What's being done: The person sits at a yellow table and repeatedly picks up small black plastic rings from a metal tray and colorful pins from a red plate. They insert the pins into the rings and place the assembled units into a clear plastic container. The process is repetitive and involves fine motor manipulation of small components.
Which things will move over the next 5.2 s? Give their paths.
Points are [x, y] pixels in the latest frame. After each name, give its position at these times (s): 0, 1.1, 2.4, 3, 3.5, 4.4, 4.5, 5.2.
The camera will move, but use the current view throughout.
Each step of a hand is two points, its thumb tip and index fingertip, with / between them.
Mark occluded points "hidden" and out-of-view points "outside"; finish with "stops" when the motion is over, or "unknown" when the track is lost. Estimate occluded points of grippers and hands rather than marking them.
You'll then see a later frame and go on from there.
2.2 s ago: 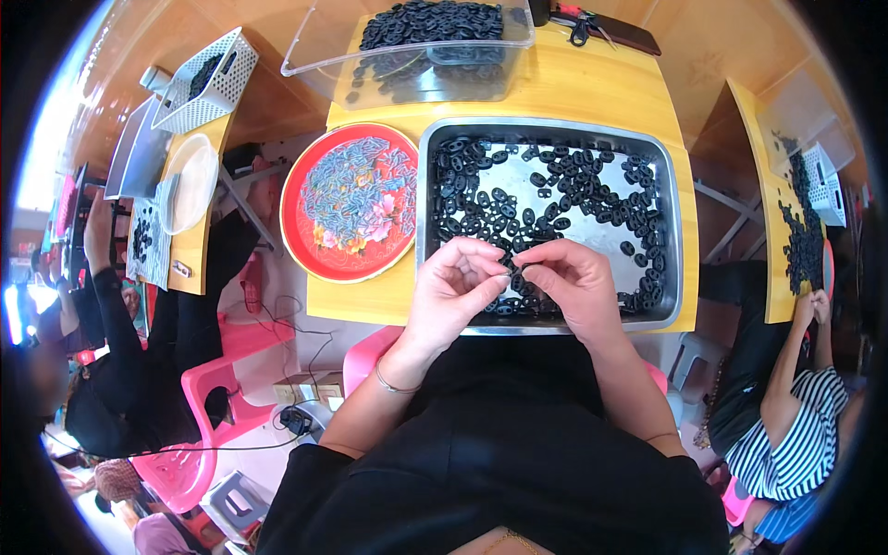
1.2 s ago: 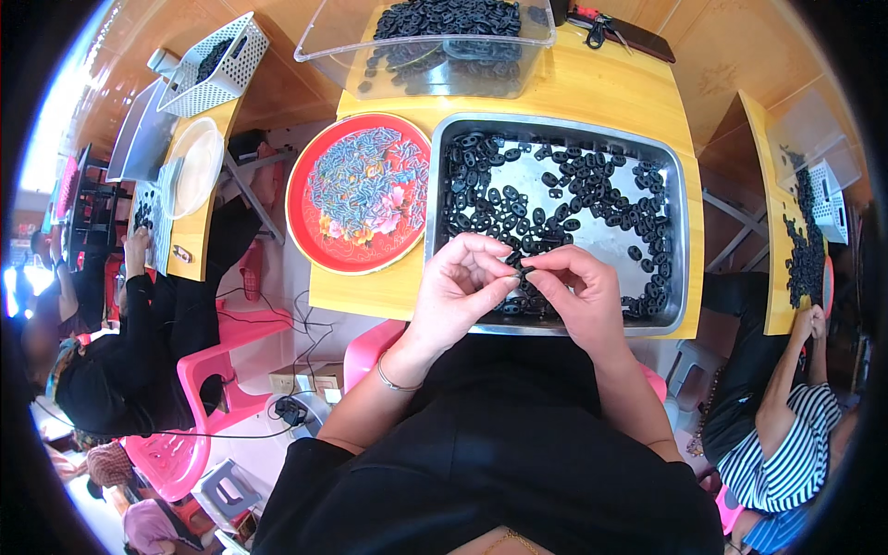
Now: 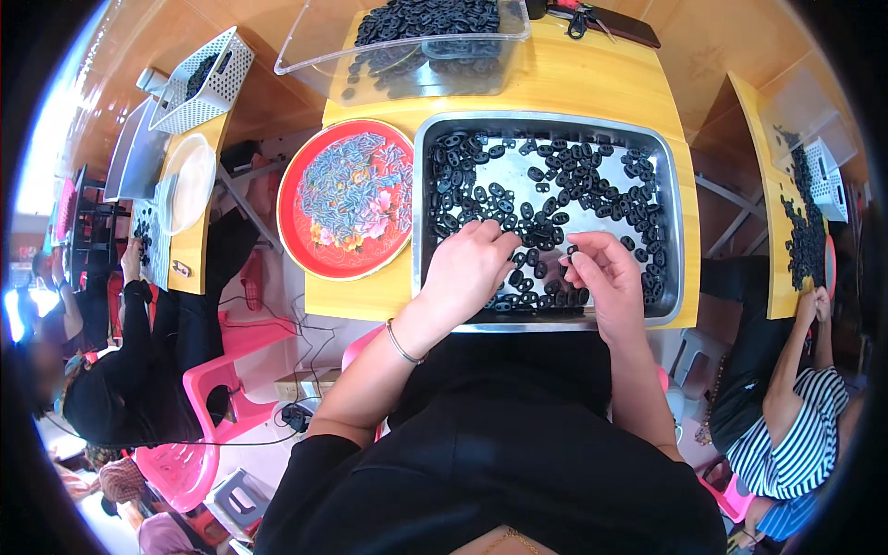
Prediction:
black plastic oval ring: [572, 251] [528, 264] [515, 274] [505, 288] [502, 283] hidden hidden hidden
black plastic oval ring: hidden [510, 263] [510, 272] [500, 289] [498, 284] hidden hidden hidden
left hand: [509, 266]/[512, 247] [502, 275]/[500, 252] [499, 280]/[509, 260] [487, 284]/[480, 267] [487, 284]/[478, 260] [399, 10]/outside [373, 1]/outside [382, 221]/[384, 209]
right hand: [578, 259]/[570, 239] [536, 277]/[536, 258] [519, 285]/[522, 262] [503, 305]/[495, 276] [498, 293]/[499, 271] [555, 285]/[548, 273] [555, 287]/[547, 275] [549, 282]/[541, 269]

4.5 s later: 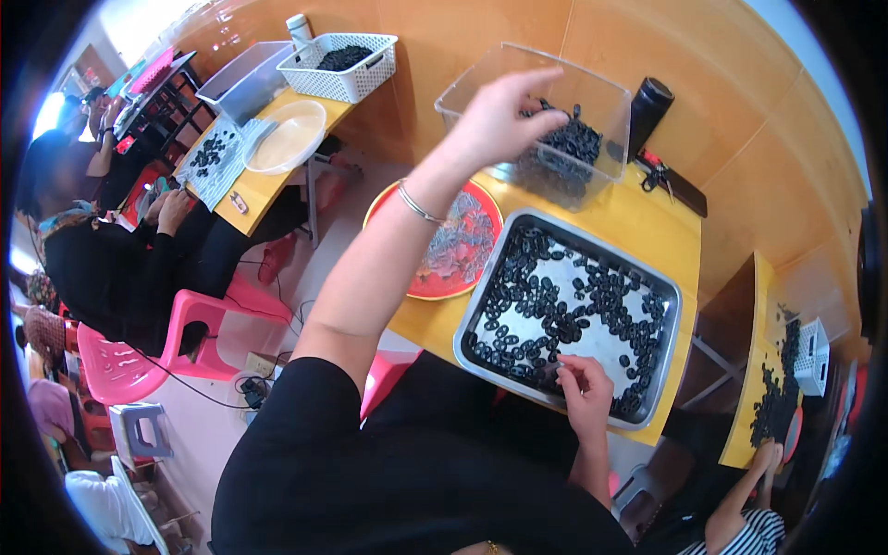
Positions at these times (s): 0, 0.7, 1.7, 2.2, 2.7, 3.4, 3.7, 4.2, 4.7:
small metal pin: hidden hidden [478, 282] [525, 328] [505, 296] hidden hidden hidden [520, 312]
left hand: [557, 117]/[557, 85] [457, 266]/[462, 258] [470, 285]/[467, 279] [516, 331]/[522, 305] [498, 301]/[500, 291] [429, 232]/[437, 253] [418, 231]/[426, 250] [481, 284]/[478, 278] [512, 315]/[511, 299]
right hand: [563, 372]/[562, 360] [561, 365]/[560, 354] [547, 351]/[545, 341] [531, 333]/[533, 325] [513, 300]/[516, 295] [473, 259]/[476, 255] [482, 256]/[482, 242] [594, 345]/[592, 339] [568, 331]/[573, 325]

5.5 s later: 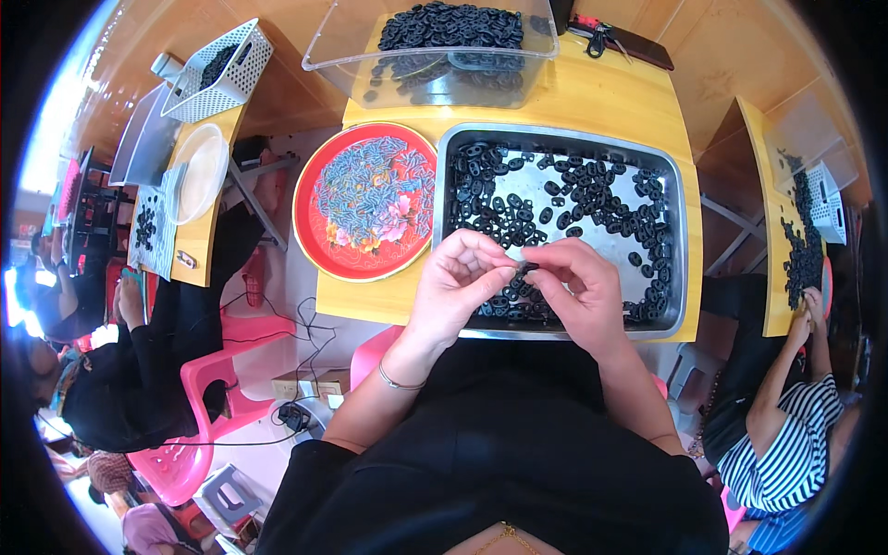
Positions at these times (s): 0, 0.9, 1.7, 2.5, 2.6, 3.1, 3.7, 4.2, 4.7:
black plastic oval ring: [529, 266] [524, 271] [539, 268] [553, 267] [550, 267] [535, 269] [527, 271] [521, 273] [519, 277]
left hand: [507, 273]/[497, 252] [508, 280]/[499, 253] [527, 272]/[530, 266] [520, 282]/[518, 272] [524, 280]/[524, 270] [509, 273]/[510, 251] [508, 279]/[510, 252] [506, 283]/[510, 259] [505, 287]/[509, 263]
right hand: [536, 275]/[529, 257] [534, 277]/[530, 268] [549, 277]/[547, 266] [559, 278]/[560, 261] [554, 275]/[555, 260] [540, 278]/[545, 263] [532, 278]/[536, 265] [528, 280]/[535, 269] [523, 286]/[526, 265]

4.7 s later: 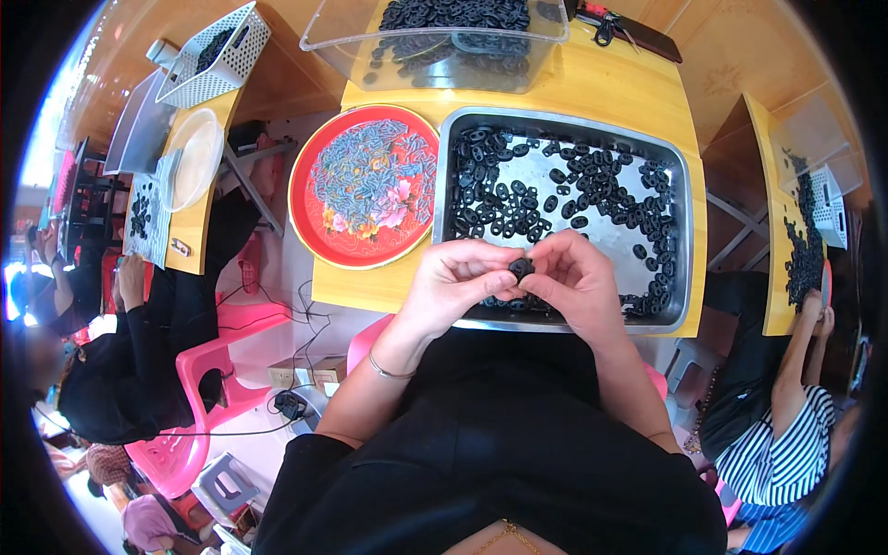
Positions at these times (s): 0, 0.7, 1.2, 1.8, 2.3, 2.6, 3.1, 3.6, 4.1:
black plastic oval ring: [523, 268] [519, 248] hidden hidden hidden hidden hidden hidden hidden
black plastic oval ring: [519, 268] [516, 248] hidden hidden hidden hidden hidden hidden hidden
pile of black plastic rings: [561, 200] [561, 200] [561, 200] [561, 200] [563, 221] [560, 223] [545, 223] [543, 218] [520, 225]
left hand: [509, 278]/[513, 253] [508, 251]/[496, 227] [438, 60]/[440, 54] [458, 276]/[460, 266] [460, 283]/[458, 273] [460, 282]/[459, 274] [461, 278]/[460, 272] [464, 275]/[461, 257] [461, 278]/[462, 261]
right hand: [527, 277]/[531, 255] [528, 293]/[522, 241] [559, 279]/[554, 270] [653, 281]/[655, 274] [643, 311]/[661, 271] [628, 270]/[648, 232] [629, 182]/[643, 160] [621, 162]/[637, 148] [546, 190]/[552, 168]

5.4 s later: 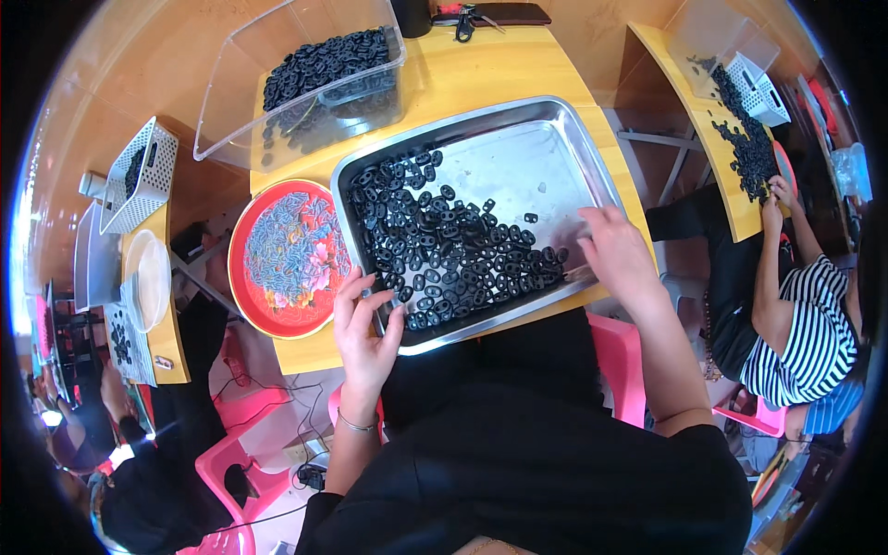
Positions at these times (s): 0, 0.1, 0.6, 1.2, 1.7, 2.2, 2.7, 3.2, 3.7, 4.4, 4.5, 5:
small metal pin: hidden hidden hidden hidden hidden hidden hidden [386, 300] [367, 290] [334, 286] [350, 285] [417, 286]
black plastic oval ring: hidden hidden hidden [483, 214] [483, 214] [483, 214] [483, 214] [482, 215] [467, 230] [463, 251] [458, 251] [421, 285]
right hand: [586, 245]/[587, 227] [588, 250]/[590, 232] [513, 239]/[511, 214] [512, 235]/[514, 235] [507, 245]/[512, 246] [508, 245]/[513, 244] [512, 198]/[509, 189] [503, 211]/[498, 201] [483, 237]/[476, 230] [475, 250]/[475, 242] [472, 251]/[471, 243] [439, 287]/[428, 273]

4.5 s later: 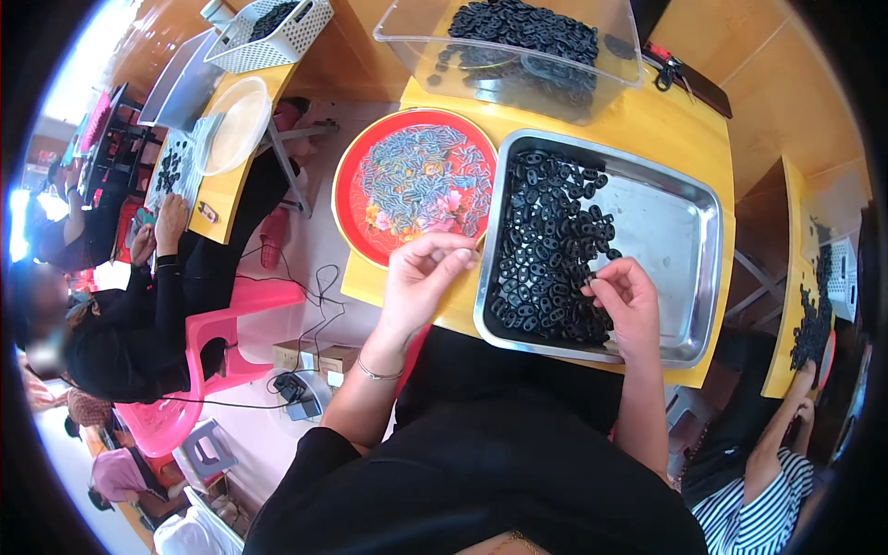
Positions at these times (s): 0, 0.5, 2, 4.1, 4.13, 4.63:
small metal pin: [476, 251] [547, 291] [553, 295] hidden hidden hidden
black plastic oval ring: [590, 279] [557, 295] [563, 296] [571, 300] stops
left hand: [466, 257]/[471, 244] [532, 298]/[533, 273] [542, 299]/[544, 296] [547, 305]/[554, 280] [547, 304]/[552, 281] [543, 300]/[551, 273]
right hand: [595, 284]/[598, 275] [563, 303]/[564, 286] [566, 306]/[570, 293] [576, 310]/[581, 294] stops

